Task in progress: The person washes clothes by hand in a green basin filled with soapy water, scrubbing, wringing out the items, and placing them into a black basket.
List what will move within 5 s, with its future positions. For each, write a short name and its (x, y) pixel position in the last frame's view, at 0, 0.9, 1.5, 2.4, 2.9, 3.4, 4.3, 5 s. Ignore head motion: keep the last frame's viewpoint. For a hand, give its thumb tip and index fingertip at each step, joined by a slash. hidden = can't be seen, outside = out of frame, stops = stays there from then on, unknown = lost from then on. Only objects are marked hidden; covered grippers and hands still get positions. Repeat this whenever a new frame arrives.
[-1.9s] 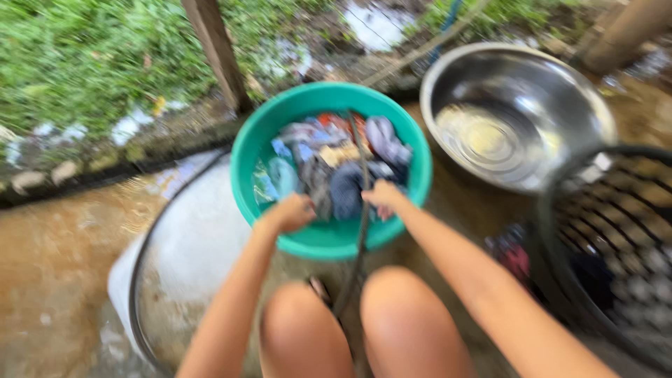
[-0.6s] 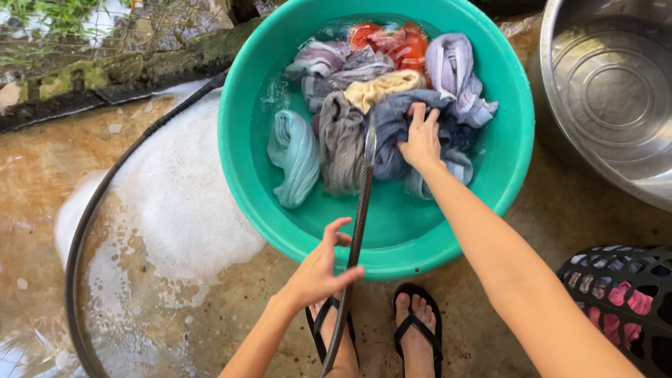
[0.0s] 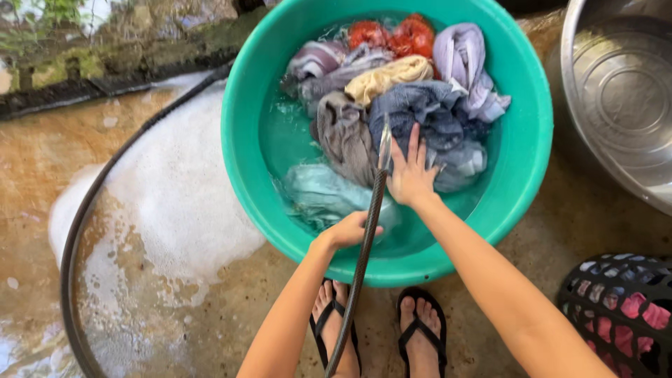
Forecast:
light blue garment: (334, 197) (391, 188) (427, 233) (404, 209) (602, 210) outside (470, 221) outside
left hand: (380, 229)/(377, 220) (347, 192)/(352, 189) (442, 238)/(439, 200) (378, 229)/(382, 224) outside (502, 209)/(526, 82) (436, 218)/(454, 160) outside
right hand: (386, 176)/(391, 135) (369, 239)/(348, 225) (417, 226)/(409, 219) (417, 235)/(417, 226) (640, 83)/outside unknown

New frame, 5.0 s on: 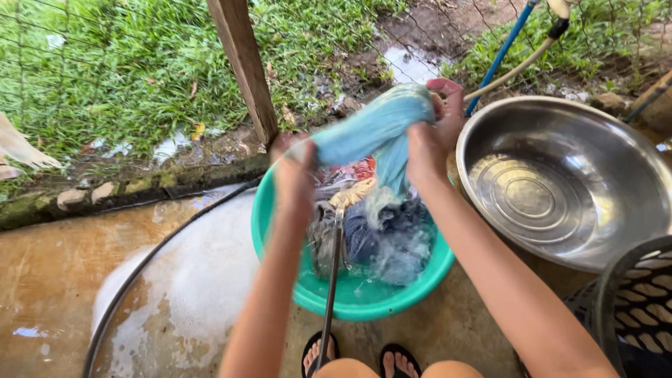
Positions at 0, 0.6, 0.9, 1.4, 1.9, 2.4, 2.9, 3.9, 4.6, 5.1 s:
light blue garment: (378, 131) (398, 191) (389, 211) (405, 191) (385, 250) (381, 235) outside hidden hidden hidden
light gray-blue garment: (401, 255) (401, 255) (401, 255) (401, 255) (401, 255) (401, 255) (401, 255) (384, 274) (388, 273) (401, 260)
left hand: (309, 130)/(294, 124) (340, 142)/(374, 144) (392, 173)/(391, 167) (419, 168)/(420, 192) (451, 224)/(439, 221) (425, 222)/(415, 218) (382, 218)/(385, 230) (373, 305)/(365, 288) (372, 301)/(371, 276) (374, 297)/(371, 292)
right hand: (405, 114)/(425, 88) (422, 224)/(441, 188) (426, 191)/(386, 203) (376, 220)/(377, 218) (355, 277)/(357, 274) (356, 267)/(357, 262) outside (385, 306)/(387, 295) (407, 288)/(407, 275) (379, 296)/(378, 284)

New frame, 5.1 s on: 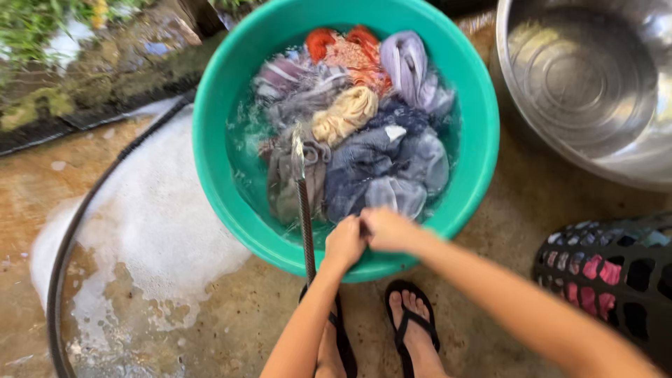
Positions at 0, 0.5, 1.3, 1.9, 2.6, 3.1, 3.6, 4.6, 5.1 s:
light gray-blue garment: (399, 191) (394, 225) (389, 197) hidden (422, 204) (408, 193) hidden (546, 298) (358, 221)
left hand: (366, 235)/(362, 228) (384, 240)/(378, 214) (363, 239)/(362, 218) unknown
right hand: (373, 236)/(370, 221) (408, 208)/(402, 209) (409, 210)/(403, 195) unknown

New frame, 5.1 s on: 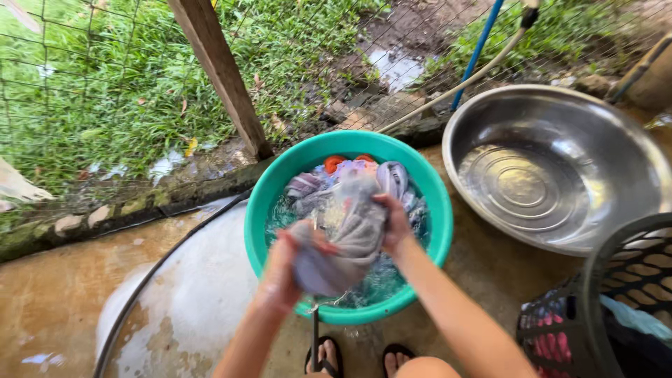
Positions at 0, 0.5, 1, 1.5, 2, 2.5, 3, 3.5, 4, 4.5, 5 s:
light gray-blue garment: (341, 239) (331, 192) (371, 192) (358, 218) (369, 227) (372, 224) (393, 223) outside (662, 317) stops
dark blue patterned garment: (355, 257) (355, 257) (355, 257) (355, 257) (355, 257) (355, 257) (355, 257) (355, 257) (355, 257) (355, 257) (370, 257)
left hand: (284, 228)/(315, 224) (270, 168)/(295, 168) (285, 129)/(314, 136) (320, 198)/(326, 195) (383, 181)/(386, 190) (421, 199)/(413, 186) (430, 191)/(416, 185) (465, 210)/(483, 236) (440, 213)/(450, 222) (350, 222)/(353, 221) (336, 232)/(339, 231)
right hand: (377, 194)/(359, 195) (344, 235)/(337, 213) (386, 225)/(362, 236) (407, 190)/(400, 191) (344, 293)/(338, 272) (314, 248)/(321, 244) (349, 265)/(344, 252) outside (587, 258)/(609, 246) (381, 266)/(377, 256) (383, 271)/(370, 257)

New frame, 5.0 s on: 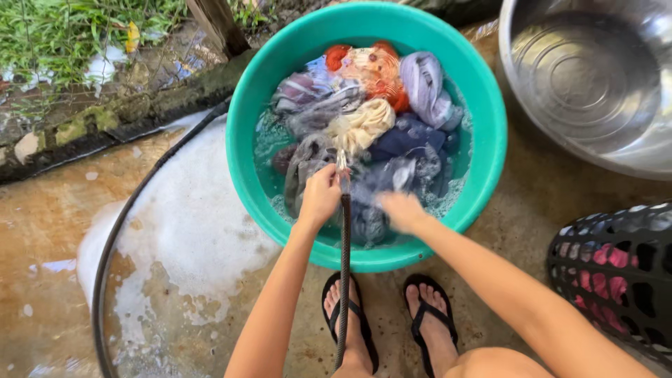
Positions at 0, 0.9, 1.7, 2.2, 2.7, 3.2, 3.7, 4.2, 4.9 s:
dark blue patterned garment: (380, 194) (466, 135) (396, 203) hidden hidden hidden (417, 211) (405, 189) hidden
left hand: (341, 176)/(344, 173) (437, 72)/(435, 52) (401, 235)/(389, 224) (592, 178)/outside (467, 153)/(424, 48) (519, 164)/(515, 13) (408, 214)/(378, 138) (393, 222)/(374, 175) (472, 128)/(485, 59)
right hand: (396, 210)/(380, 195) (462, 137)/(454, 112) (424, 214)/(422, 200) outside outside (500, 188)/(503, 92) (419, 202)/(398, 181) (416, 232)/(397, 210) (654, 262)/(521, 268)

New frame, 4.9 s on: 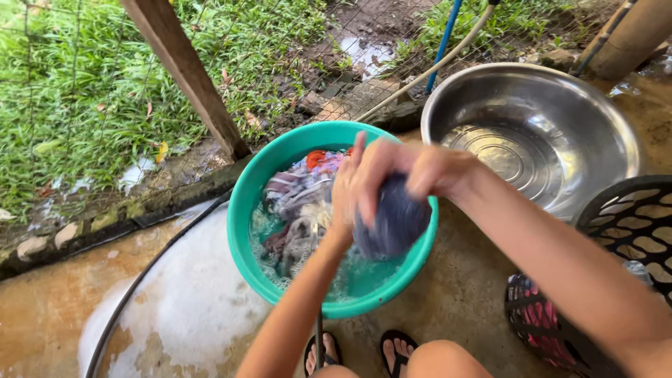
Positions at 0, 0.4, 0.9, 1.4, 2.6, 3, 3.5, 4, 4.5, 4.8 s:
dark blue patterned garment: (391, 215) (396, 208) (386, 177) (383, 194) (341, 168) (300, 160) (390, 188) (408, 223) (589, 167) outside
left hand: (385, 177)/(378, 137) (378, 194)/(388, 173) (352, 171)/(344, 144) (373, 194)/(376, 142) (369, 175)/(357, 154) (279, 135)/(313, 137) (405, 233)/(409, 235) (393, 254)/(382, 246) (544, 195)/(587, 103) outside
right hand: (413, 201)/(363, 210) (394, 278)/(393, 274) (428, 163)/(385, 172) (373, 203)/(371, 181) (416, 156)/(370, 199) (338, 139)/(347, 139) (359, 307)/(360, 295) (345, 279)/(330, 270) (598, 182)/(630, 113) (658, 288)/outside

